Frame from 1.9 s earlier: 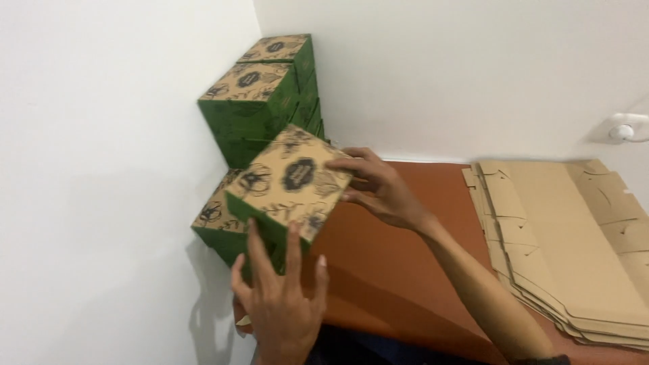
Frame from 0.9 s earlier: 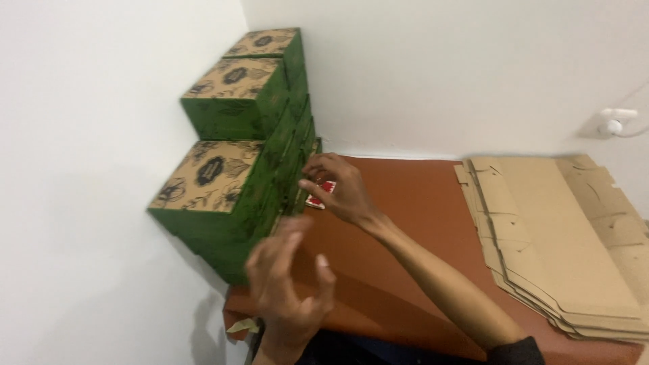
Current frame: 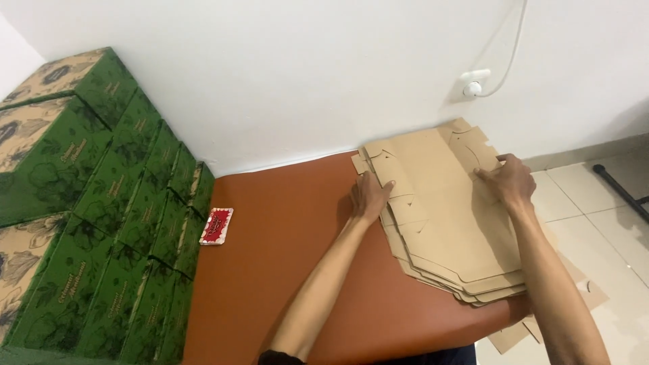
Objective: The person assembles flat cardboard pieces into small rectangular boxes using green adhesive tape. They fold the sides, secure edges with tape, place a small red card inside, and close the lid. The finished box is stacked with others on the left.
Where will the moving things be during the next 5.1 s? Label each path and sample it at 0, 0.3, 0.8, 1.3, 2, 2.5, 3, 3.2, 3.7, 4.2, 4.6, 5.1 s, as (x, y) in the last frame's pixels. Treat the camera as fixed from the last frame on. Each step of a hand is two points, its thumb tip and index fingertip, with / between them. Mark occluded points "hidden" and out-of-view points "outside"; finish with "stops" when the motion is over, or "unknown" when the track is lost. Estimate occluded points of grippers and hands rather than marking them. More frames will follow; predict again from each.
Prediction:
flat cardboard box blank: (448, 203) (447, 197) (445, 178) (326, 180) (304, 206) (300, 206) stops
left hand: (393, 182)/(375, 189) (391, 177)/(384, 178) (383, 161)/(379, 160) (270, 170)/(265, 163) (307, 239)/(290, 206) (312, 238)/(293, 209) (310, 238)/(293, 210) (292, 224)/(288, 213) (265, 202)/(274, 225) (309, 255)/(311, 243) (313, 257)/(313, 241) (300, 248)/(292, 222)
right hand: (474, 169)/(500, 160) (487, 158)/(495, 153) (498, 144)/(505, 142) (386, 166)/(388, 152) (349, 215)/(361, 183) (336, 211)/(335, 193) (328, 244)/(326, 238) (328, 244)/(327, 240) (330, 244)/(327, 239) (328, 246)/(326, 240) (324, 251)/(326, 238) (342, 238)/(333, 223)

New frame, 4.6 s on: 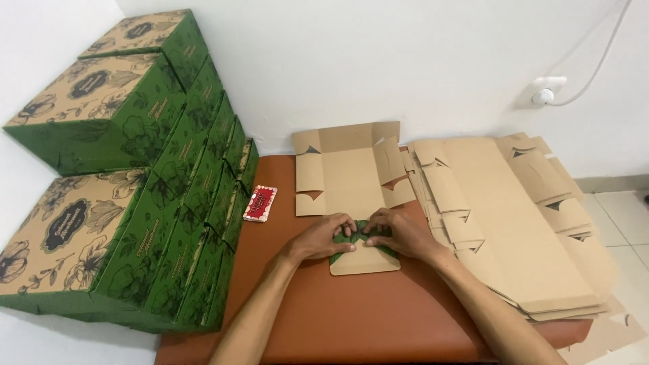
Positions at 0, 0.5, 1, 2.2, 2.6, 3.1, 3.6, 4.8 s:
left hand: (353, 249)/(353, 233) (344, 238)/(337, 210) (325, 255)/(335, 238) (345, 262)/(338, 245) (348, 255)/(342, 239) (345, 243)/(347, 221) (345, 243)/(346, 222) (346, 228)/(345, 205)
right hand: (365, 244)/(367, 231) (386, 233)/(378, 217) (401, 246)/(384, 237) (367, 259)/(379, 239) (384, 224)/(385, 209) (386, 218)/(380, 183) (382, 220)/(367, 205) (382, 222)/(365, 204)

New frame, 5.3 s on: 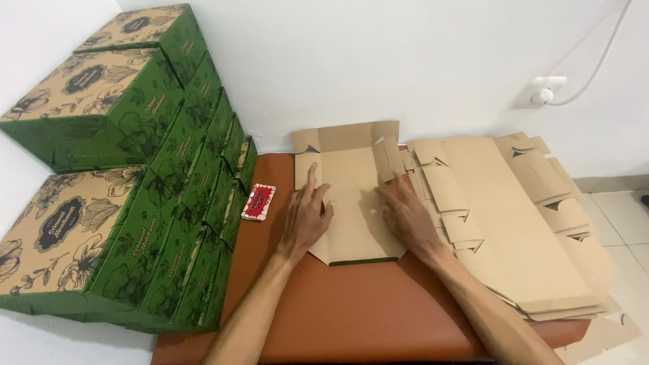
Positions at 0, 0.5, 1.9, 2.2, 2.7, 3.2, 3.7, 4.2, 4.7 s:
left hand: (328, 206)/(329, 188) (313, 215)/(315, 205) (346, 263)/(341, 260) (338, 239)/(336, 236) (323, 226)/(322, 217) (312, 194)/(306, 183) (314, 192)/(290, 165) (321, 203)/(311, 184) (322, 207)/(314, 196)
right hand: (385, 210)/(373, 192) (395, 216)/(393, 206) (378, 271)/(371, 230) (391, 251)/(372, 228) (403, 207)/(404, 197) (412, 201)/(427, 171) (401, 189)/(418, 177) (392, 206)/(400, 188) (372, 213)/(386, 190)

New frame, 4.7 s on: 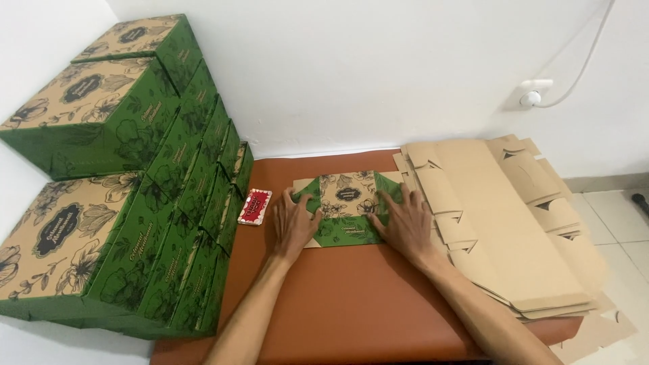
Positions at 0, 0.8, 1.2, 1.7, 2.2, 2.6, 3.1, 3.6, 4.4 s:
flat cardboard box blank: (350, 208) (349, 207) (349, 208) (349, 208) (350, 208) (350, 204) (347, 212) (346, 223) (345, 223)
left hand: (318, 211)/(310, 200) (351, 224)/(338, 196) (348, 221)/(339, 195) (349, 221)/(339, 196) (333, 221)/(317, 175) (324, 208)/(308, 176) (310, 232)/(330, 224) (332, 241)/(335, 234) (366, 249)/(353, 222)
right hand: (367, 215)/(381, 193) (354, 223)/(358, 198) (357, 220)/(356, 199) (362, 210)/(357, 194) (367, 218)/(386, 172) (385, 199)/(393, 168) (377, 223)/(370, 218) (362, 238)/(369, 237) (367, 222)/(365, 221)

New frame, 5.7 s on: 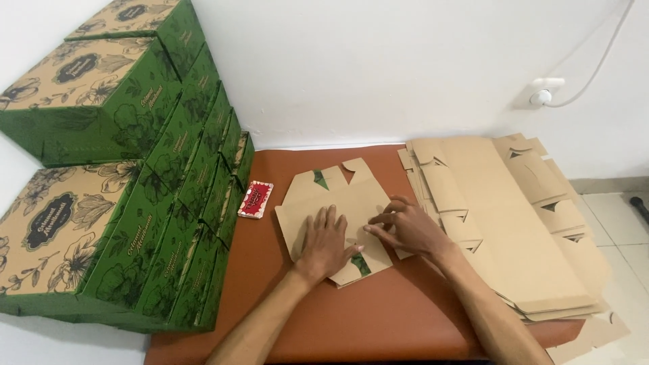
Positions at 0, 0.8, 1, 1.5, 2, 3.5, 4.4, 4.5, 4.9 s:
flat cardboard box blank: (340, 221) (346, 249) (346, 236) (344, 229) (345, 210) (346, 205) (348, 209) stops
left hand: (363, 244)/(344, 218) (314, 262)/(337, 240) (305, 248)/(339, 228) (312, 201)/(325, 184) (324, 208)/(320, 182) (326, 211)/(303, 183) (333, 233)/(327, 201) (346, 240)/(350, 214) (362, 259)/(365, 236)
right hand: (365, 227)/(372, 225) (363, 224)/(351, 207) (370, 230)/(362, 202) (371, 245)/(357, 223) (351, 246)/(350, 219) (357, 218)/(366, 191) (389, 219)/(393, 209) (400, 213)/(402, 208) (395, 206)/(395, 196)

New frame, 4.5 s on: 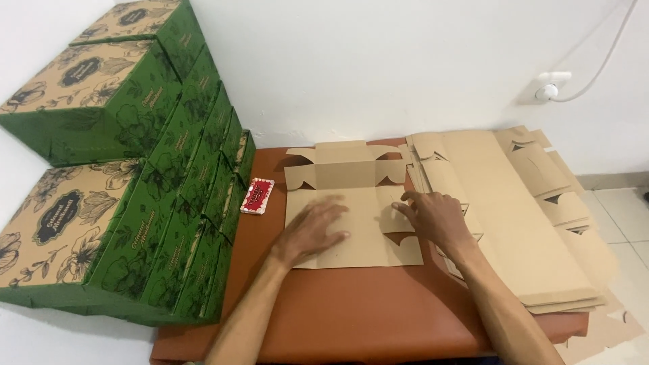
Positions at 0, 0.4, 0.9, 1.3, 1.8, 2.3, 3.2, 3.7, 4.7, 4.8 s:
flat cardboard box blank: (349, 205) (349, 204) (350, 204) (350, 203) (350, 192) (350, 191) (355, 199) (357, 208) (348, 202) (349, 201)
left hand: (347, 234)/(351, 209) (363, 253)/(366, 230) (361, 254)/(366, 231) (354, 278)/(363, 239) (351, 220)/(345, 220) (345, 215)/(345, 194) (348, 246)/(352, 244) (334, 271)/(351, 224) (345, 262)/(337, 208) (342, 258)/(337, 207)
right hand: (401, 207)/(404, 202) (395, 200)/(396, 190) (390, 214)/(394, 179) (372, 254)/(366, 225) (382, 220)/(385, 218) (366, 225)/(364, 203) (385, 236)/(393, 236) (401, 229)/(415, 233) (392, 226)/(385, 219) (386, 235)/(380, 230)

